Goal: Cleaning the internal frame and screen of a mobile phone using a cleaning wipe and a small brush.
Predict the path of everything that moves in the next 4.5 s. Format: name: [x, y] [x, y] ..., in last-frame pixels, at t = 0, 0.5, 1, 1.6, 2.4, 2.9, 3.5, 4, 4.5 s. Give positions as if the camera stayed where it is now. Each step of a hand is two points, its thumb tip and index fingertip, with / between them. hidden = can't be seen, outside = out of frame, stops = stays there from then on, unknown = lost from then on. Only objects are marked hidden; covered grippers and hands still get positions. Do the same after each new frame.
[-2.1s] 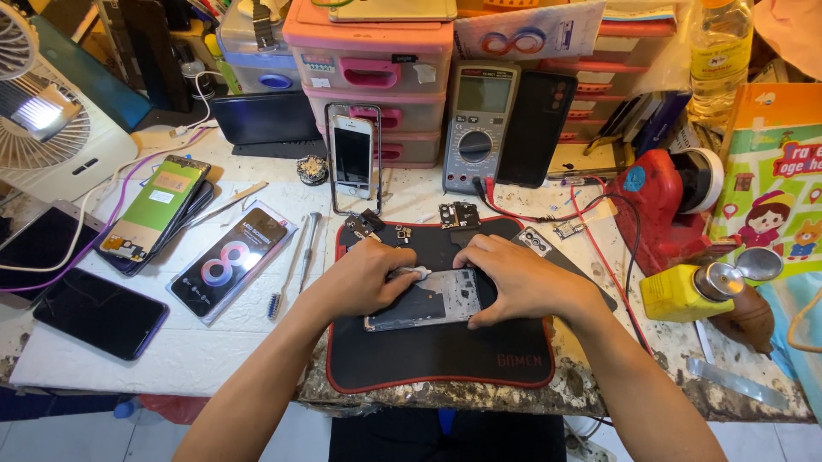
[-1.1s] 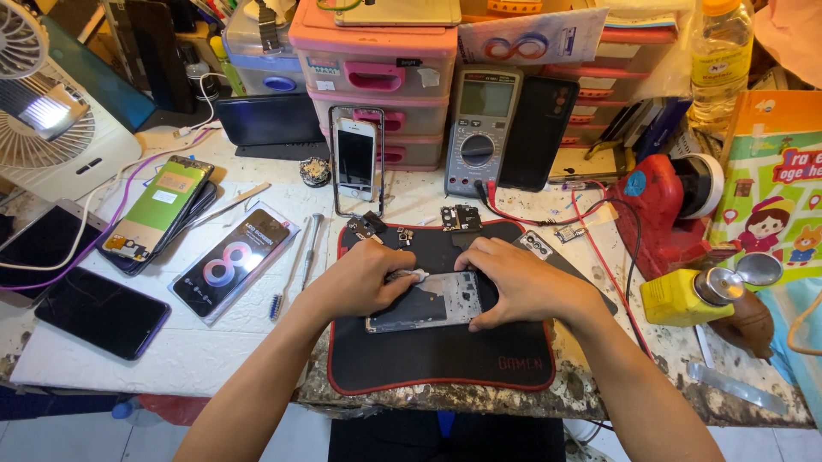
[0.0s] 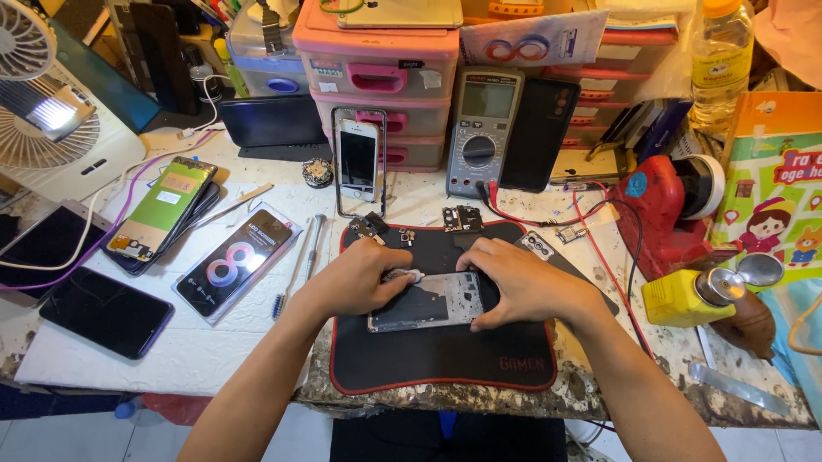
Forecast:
small white cleaning wipe: [407, 275] [406, 273] [410, 271] [419, 263] [390, 231] [416, 268] [421, 270] stops
left hand: [407, 275]/[416, 277] [408, 272]/[407, 279] [410, 272]/[402, 277] [413, 263]/[406, 273] [393, 236]/[387, 239] [412, 268]/[416, 265] [416, 272]/[412, 275] [416, 272]/[413, 276] [415, 275]/[405, 281]
right hand: [471, 332]/[462, 269] [470, 333]/[462, 268] [454, 337]/[448, 270] [460, 337]/[457, 271] stops

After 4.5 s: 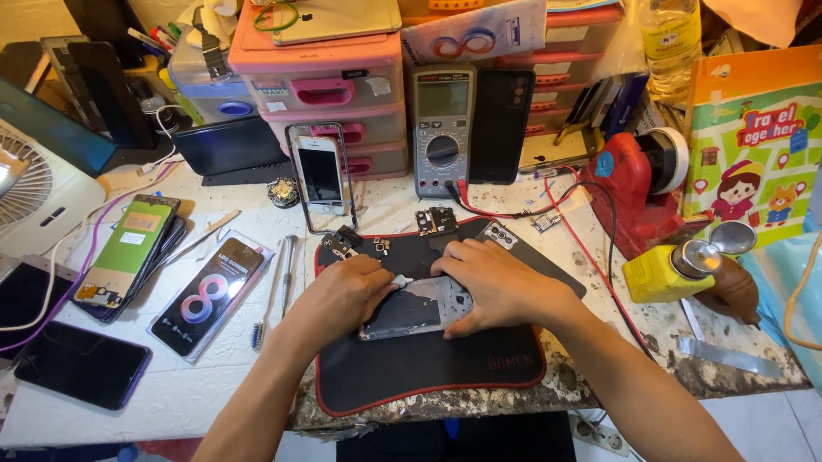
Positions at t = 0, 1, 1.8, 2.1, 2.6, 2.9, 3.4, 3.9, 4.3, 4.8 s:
small white cleaning wipe: [399, 281] [398, 281] [395, 281] [394, 281] [393, 282] [392, 282] [389, 282] [387, 282] stops
left hand: [392, 286]/[383, 292] [390, 281]/[373, 298] [389, 281]/[372, 298] [388, 281]/[371, 298] [386, 281]/[368, 299] [384, 282]/[366, 301] [381, 281]/[366, 299] [378, 282]/[364, 299] stops

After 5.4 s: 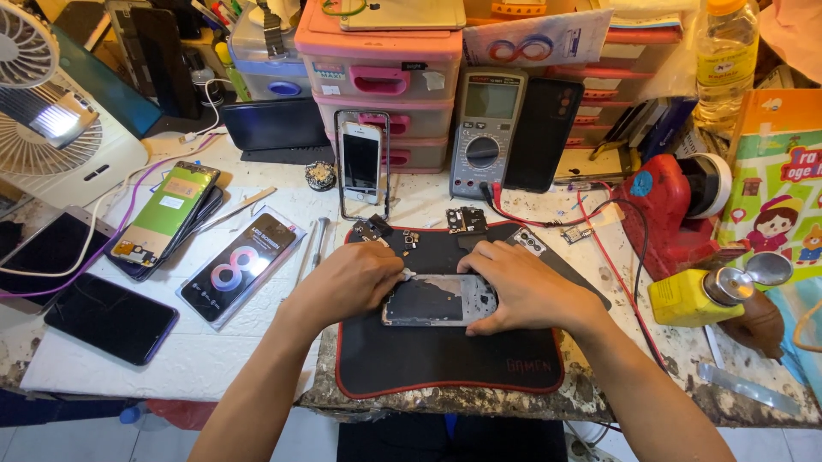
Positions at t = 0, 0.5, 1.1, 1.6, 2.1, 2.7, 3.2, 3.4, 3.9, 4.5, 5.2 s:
small white cleaning wipe: [407, 275] [403, 275] [397, 273] [395, 275] [392, 275] [392, 277] [390, 276] [388, 276] [386, 277] [383, 275] [335, 189]
left hand: [397, 276]/[387, 288] [393, 275]/[382, 288] [391, 273]/[376, 286] [389, 273]/[374, 288] [388, 273]/[372, 288] [388, 277]/[365, 288] [386, 277]/[363, 288] [386, 277]/[360, 287] [382, 277]/[356, 287] [382, 276]/[356, 284] [332, 198]/[346, 202]

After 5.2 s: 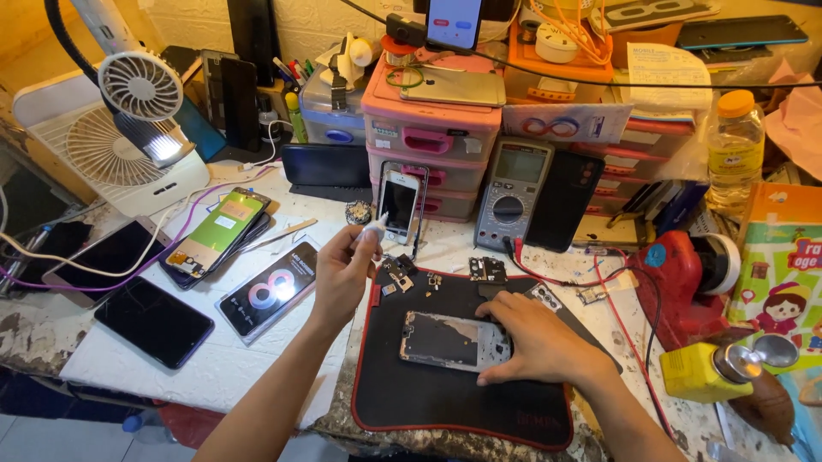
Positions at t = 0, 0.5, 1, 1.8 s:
small white cleaning wipe: [376, 227] [409, 276] [403, 270] [428, 222]
dark phone back cover with camera cutouts: [569, 325] [569, 325] [567, 351] [495, 303]
left hand: [373, 235]/[383, 240] [407, 281]/[403, 279] [400, 278]/[401, 279] [424, 229]/[420, 238]
right hand: [478, 385]/[477, 315] [486, 309]/[477, 298] [557, 286]/[535, 299] [473, 317]/[473, 291]

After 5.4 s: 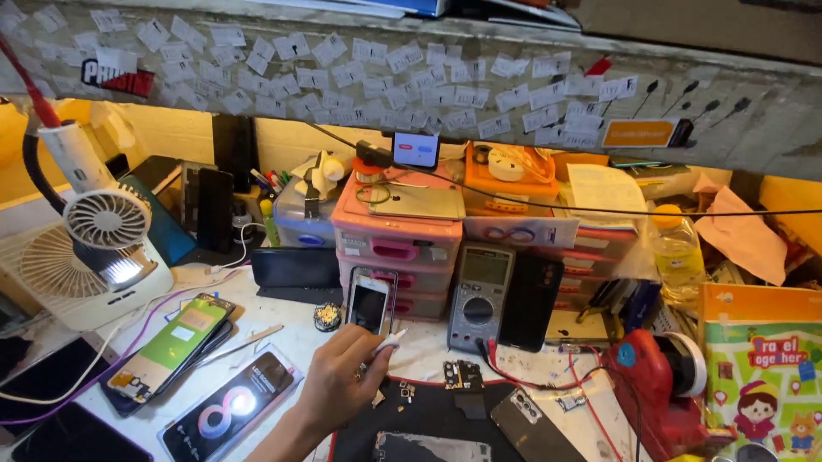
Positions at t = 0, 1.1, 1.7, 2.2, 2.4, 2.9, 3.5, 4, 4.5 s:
gray phone internal frame: [433, 452] outside outside outside stops
small white cleaning wipe: [392, 340] [389, 331] [386, 330] [394, 352] [417, 392] [413, 412] stops
left hand: [391, 352]/[384, 357] [392, 340]/[391, 343] [385, 341]/[381, 342] [400, 360]/[392, 370] [414, 392]/[405, 397] [412, 415]/[397, 418] [418, 417]/[393, 421] stops

